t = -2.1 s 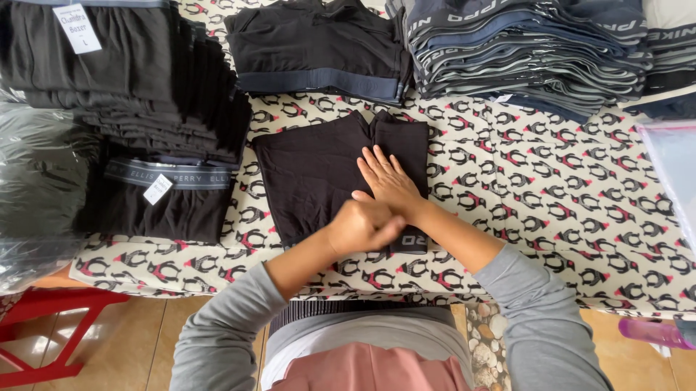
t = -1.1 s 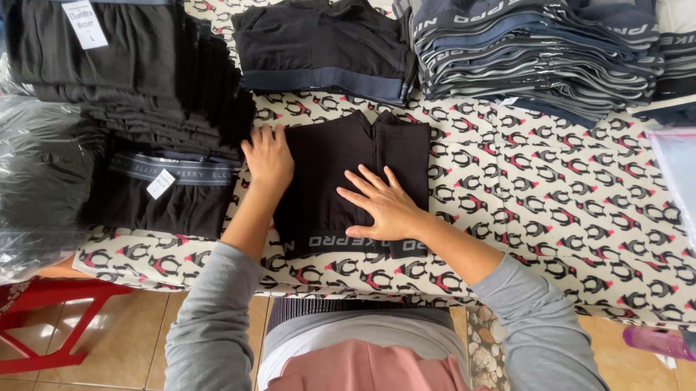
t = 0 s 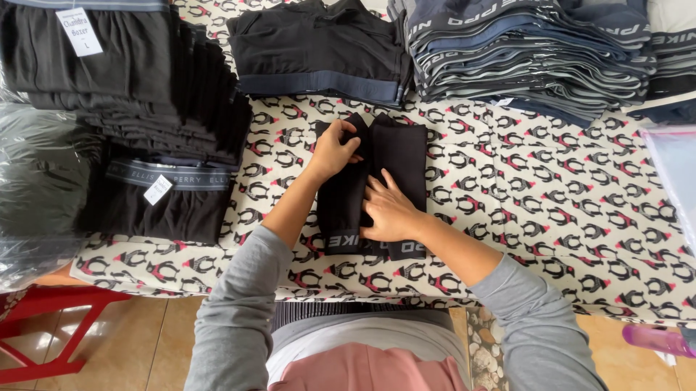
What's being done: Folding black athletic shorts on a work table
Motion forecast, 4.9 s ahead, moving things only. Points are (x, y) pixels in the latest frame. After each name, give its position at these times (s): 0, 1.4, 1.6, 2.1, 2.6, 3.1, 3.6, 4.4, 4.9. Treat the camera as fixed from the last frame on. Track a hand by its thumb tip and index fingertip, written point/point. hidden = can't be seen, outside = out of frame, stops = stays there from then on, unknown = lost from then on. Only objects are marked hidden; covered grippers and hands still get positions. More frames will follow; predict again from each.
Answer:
left hand: (357, 139)/(354, 131) (385, 237)/(383, 195) (393, 246)/(391, 198) (361, 233)/(372, 230) (373, 233)/(369, 231) (390, 242)/(376, 229) (389, 243)/(384, 230) (369, 235)/(374, 232) (371, 240)/(376, 237)
right hand: (357, 231)/(356, 209) (393, 244)/(396, 238) (395, 222)/(391, 222) (395, 242)/(381, 243) (390, 243)/(383, 240) (388, 171)/(386, 167) (370, 133)/(376, 132) (386, 209)/(390, 208) (387, 238)/(391, 230)

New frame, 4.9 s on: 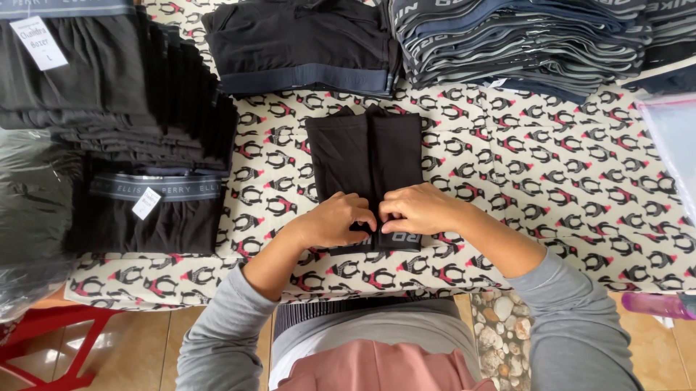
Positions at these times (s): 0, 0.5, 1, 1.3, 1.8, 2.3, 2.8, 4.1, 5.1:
left hand: (368, 235)/(372, 231) (382, 234)/(372, 226) (381, 234)/(371, 226) (381, 234)/(371, 226) (381, 234)/(370, 226) (382, 235)/(371, 227) (381, 235)/(371, 227) (382, 233)/(372, 223) (365, 253)/(367, 235)
right hand: (384, 231)/(387, 222) (401, 143)/(398, 137) (409, 117)/(409, 114) (408, 119)/(407, 115) (381, 137)/(380, 135) (348, 136)/(338, 128) (349, 133)/(349, 125) (379, 173)/(374, 150) (382, 252)/(369, 213)

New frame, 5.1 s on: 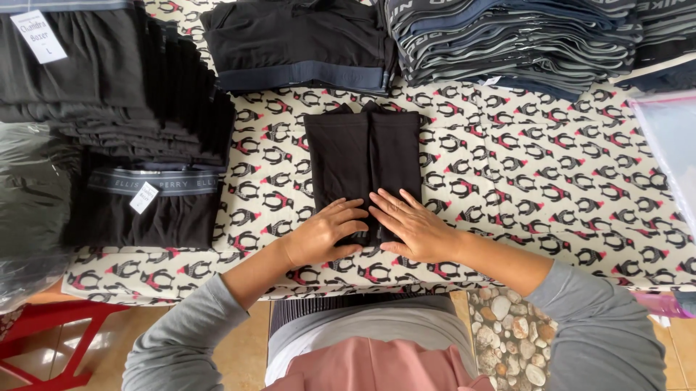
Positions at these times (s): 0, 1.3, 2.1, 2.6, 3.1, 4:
left hand: (363, 248)/(364, 230) (361, 247)/(370, 229) (358, 249)/(361, 236) (358, 238)/(355, 233) (348, 233)/(359, 223) (345, 159)/(338, 142)
right hand: (379, 248)/(367, 210) (380, 244)/(379, 233) (389, 246)/(388, 234) (394, 230)/(390, 229) (397, 221)/(390, 216) (390, 158)/(391, 136)

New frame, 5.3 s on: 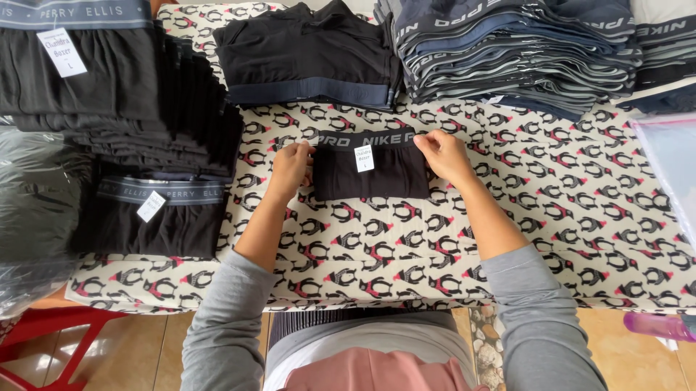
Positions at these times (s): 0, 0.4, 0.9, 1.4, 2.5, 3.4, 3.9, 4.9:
left hand: (307, 143)/(315, 151) (320, 149)/(320, 152) (317, 143)/(313, 146) (313, 154)/(309, 143) (364, 174)/(352, 134) (326, 133)/(321, 131) (326, 133)/(321, 130) (376, 180)/(359, 147)
right hand: (415, 138)/(422, 144) (412, 141)/(417, 141) (414, 139)/(419, 129) (410, 142)/(405, 121) (369, 179)/(377, 151) (409, 129)/(415, 126) (388, 143)/(384, 135) (380, 176)/(390, 135)

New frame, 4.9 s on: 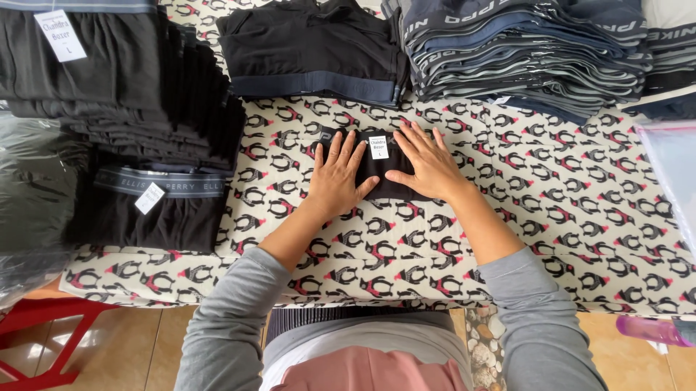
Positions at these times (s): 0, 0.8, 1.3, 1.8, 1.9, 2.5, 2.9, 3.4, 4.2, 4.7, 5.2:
left hand: (380, 179)/(362, 145) (380, 180)/(372, 148) (379, 181)/(373, 149) (380, 180)/(375, 147) (380, 179)/(374, 147) (381, 181)/(374, 148) (381, 179)/(374, 147) (381, 179)/(373, 147) (380, 177)/(369, 145) (351, 161)/(339, 132) (335, 134)/(329, 131)
right hand: (384, 175)/(394, 134) (381, 174)/(378, 174) (396, 144)/(394, 129) (393, 137)/(399, 132) (394, 136)/(400, 130) (379, 132)/(381, 134) (394, 135)/(405, 137) (410, 134)/(412, 133) (374, 188)/(384, 151) stops

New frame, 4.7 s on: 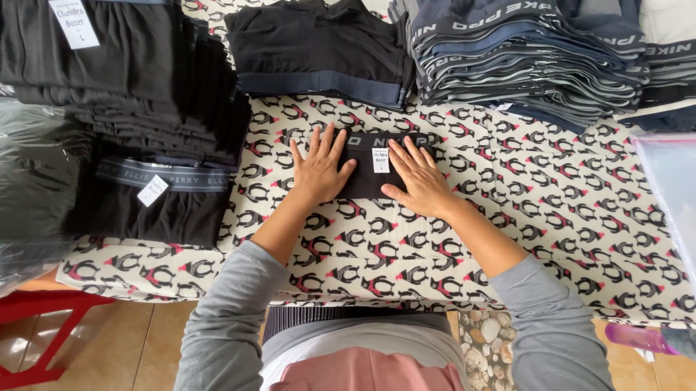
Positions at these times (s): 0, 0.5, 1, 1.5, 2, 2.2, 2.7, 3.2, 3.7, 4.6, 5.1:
left hand: (355, 160)/(344, 131) (339, 133)/(334, 129) (338, 137)/(324, 132) (379, 175)/(367, 144) (380, 177)/(370, 146) unknown
right hand: (381, 190)/(389, 152) (377, 192)/(389, 155) (379, 193)/(388, 153) (381, 190)/(390, 149) (429, 141)/(436, 137) (422, 143)/(430, 145) (426, 144)/(432, 130) (386, 172)/(387, 144) (378, 180)/(389, 144) (382, 174)/(381, 172) (382, 168)/(373, 147)

